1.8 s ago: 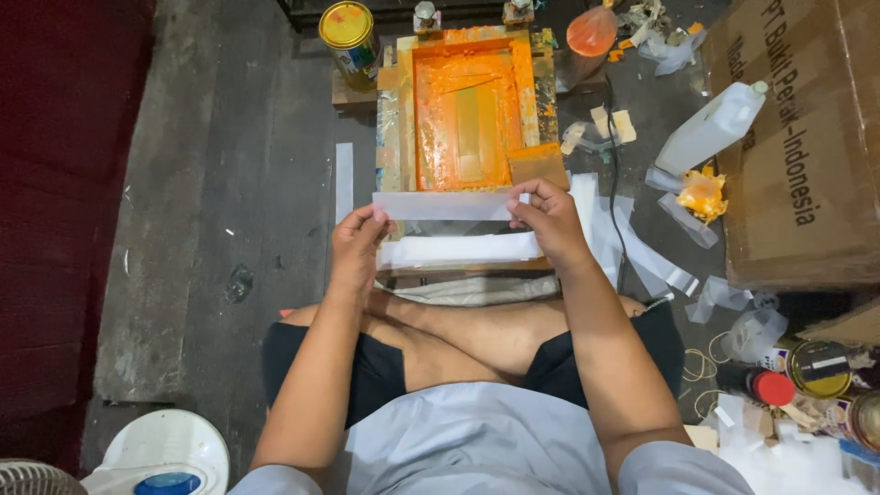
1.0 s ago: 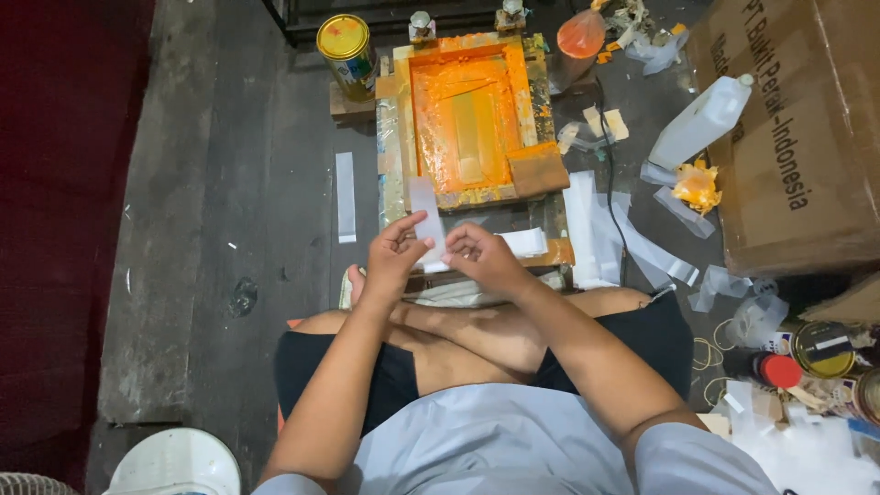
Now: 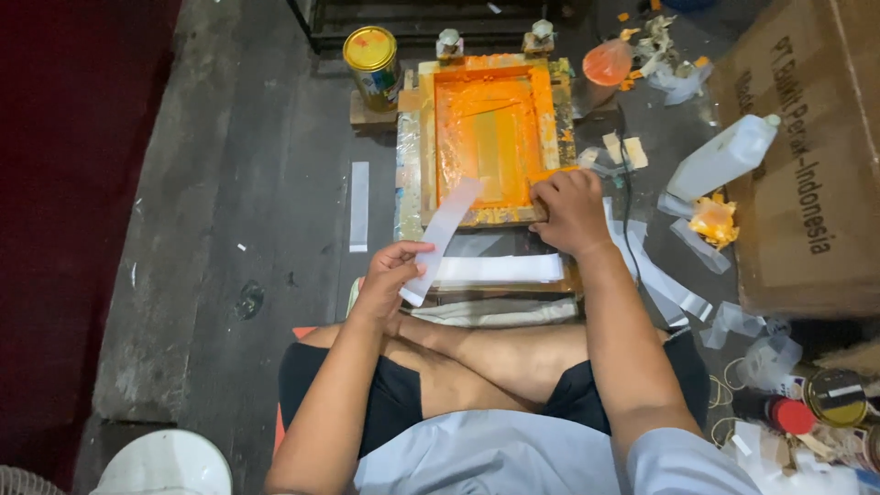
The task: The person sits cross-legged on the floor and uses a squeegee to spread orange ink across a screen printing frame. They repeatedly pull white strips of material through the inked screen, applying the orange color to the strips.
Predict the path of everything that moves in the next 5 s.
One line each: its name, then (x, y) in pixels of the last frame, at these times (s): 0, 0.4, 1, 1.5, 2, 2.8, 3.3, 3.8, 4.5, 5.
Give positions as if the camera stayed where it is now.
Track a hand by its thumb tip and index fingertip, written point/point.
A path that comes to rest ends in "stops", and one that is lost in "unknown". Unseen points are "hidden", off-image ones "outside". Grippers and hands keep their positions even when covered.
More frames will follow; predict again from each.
white fabric strip: (439, 237) (441, 249) (478, 206) (500, 199) (491, 189) (489, 188) (490, 189) (489, 189) (496, 204) hidden
wooden screen printing frame with orange ink: (488, 140) (486, 126) (490, 101) (491, 97) (490, 98) (491, 98) (491, 99) (492, 97) (491, 117) (489, 141)
wooden squeegee: (555, 184) (566, 155) (581, 111) (582, 102) (580, 103) (579, 104) (579, 104) (581, 104) (568, 142) (552, 191)
left hand: (427, 269)/(429, 244) (414, 279)/(429, 259) (476, 237)/(476, 207) (485, 235)/(481, 210) (503, 251)/(499, 228) (506, 254)/(502, 231) (510, 253)/(503, 230) (506, 252)/(502, 229) (449, 229)/(426, 200) (437, 238)/(416, 203)
right hand: (536, 228)/(536, 198) (545, 201)/(546, 176) (547, 153)/(564, 127) (549, 145)/(566, 118) (557, 141)/(571, 117) (549, 147)/(565, 118) (551, 147)/(565, 118) (556, 143)/(568, 119) (544, 185)/(562, 135) (538, 226)/(538, 169)

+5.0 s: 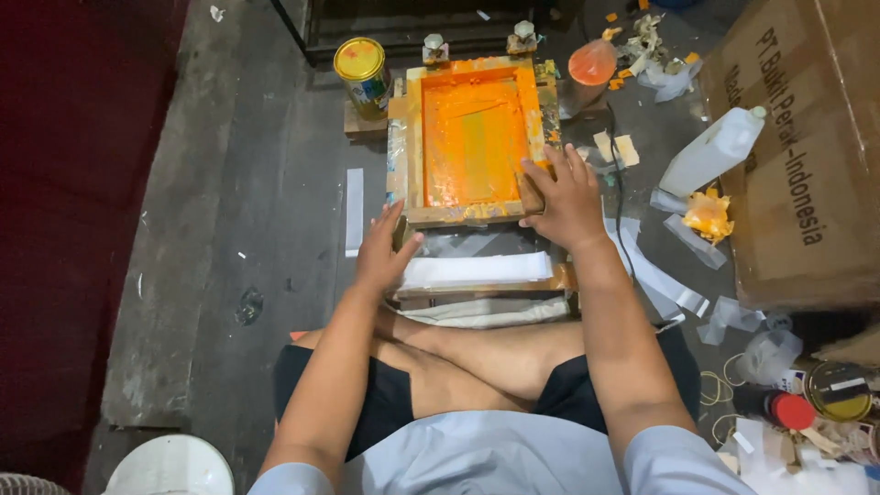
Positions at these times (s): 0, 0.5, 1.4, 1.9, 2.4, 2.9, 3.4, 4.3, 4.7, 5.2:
wooden screen printing frame with orange ink: (474, 140) (473, 143) (464, 141) stops
wooden squeegee: (536, 187) (533, 193) (509, 171) (456, 129) (456, 151) (458, 168) (457, 128) (458, 191) (454, 128) (458, 166)
left hand: (424, 236)/(404, 203) (427, 234)/(409, 205) (420, 206)/(406, 191) (418, 201)/(404, 189) stops
right hand: (525, 222)/(523, 166) (523, 229)/(519, 168) (520, 181)/(510, 167) (460, 133)/(454, 129) (464, 178)/(458, 161) (469, 175)/(468, 173) (466, 140)/(461, 141) (464, 191)/(461, 198) (463, 140)/(462, 139) (466, 182)/(463, 176)

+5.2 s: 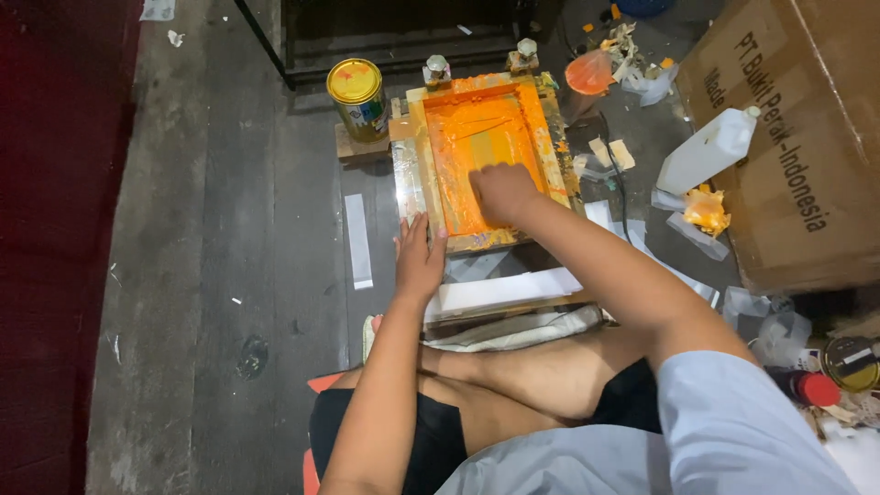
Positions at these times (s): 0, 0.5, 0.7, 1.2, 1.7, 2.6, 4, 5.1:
wooden squeegee: (477, 187) (477, 180) (470, 151) (473, 186) (479, 186) (480, 218) (485, 215) (486, 224)
right hand: (489, 203)/(483, 196) (483, 195)/(482, 189) (476, 166)/(473, 153) (487, 208)/(474, 188) (483, 204)/(491, 199) (490, 235)/(490, 231) (493, 230)/(489, 223) (492, 237)/(490, 232)

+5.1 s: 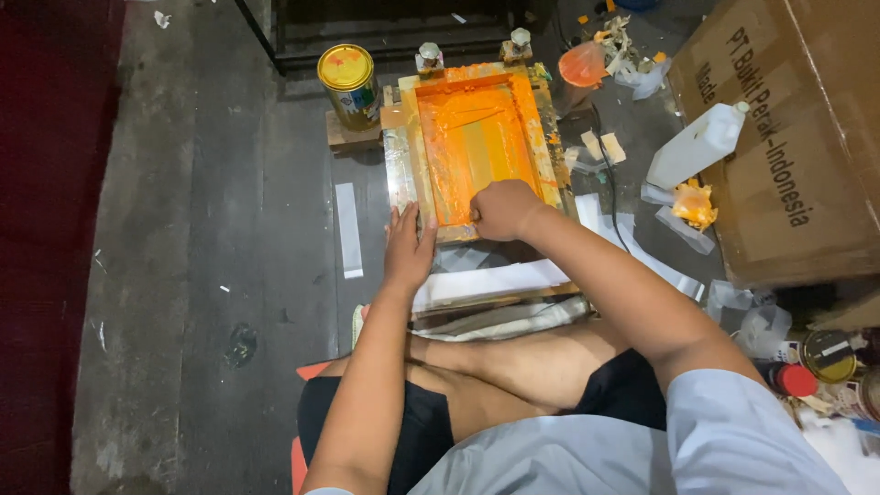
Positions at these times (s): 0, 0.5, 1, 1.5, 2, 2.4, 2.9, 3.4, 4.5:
wooden squeegee: (476, 212) (458, 136) (470, 195) (465, 168) (460, 163) (474, 214) (461, 149) (487, 213) (551, 189)
right hand: (482, 224)/(480, 220) (467, 150)/(461, 141) (473, 203)/(470, 196) (475, 181)/(470, 172) (468, 176)/(461, 164) (483, 226)/(479, 222) (468, 168)/(463, 146) (497, 226)/(487, 217) (551, 221)/(540, 187)

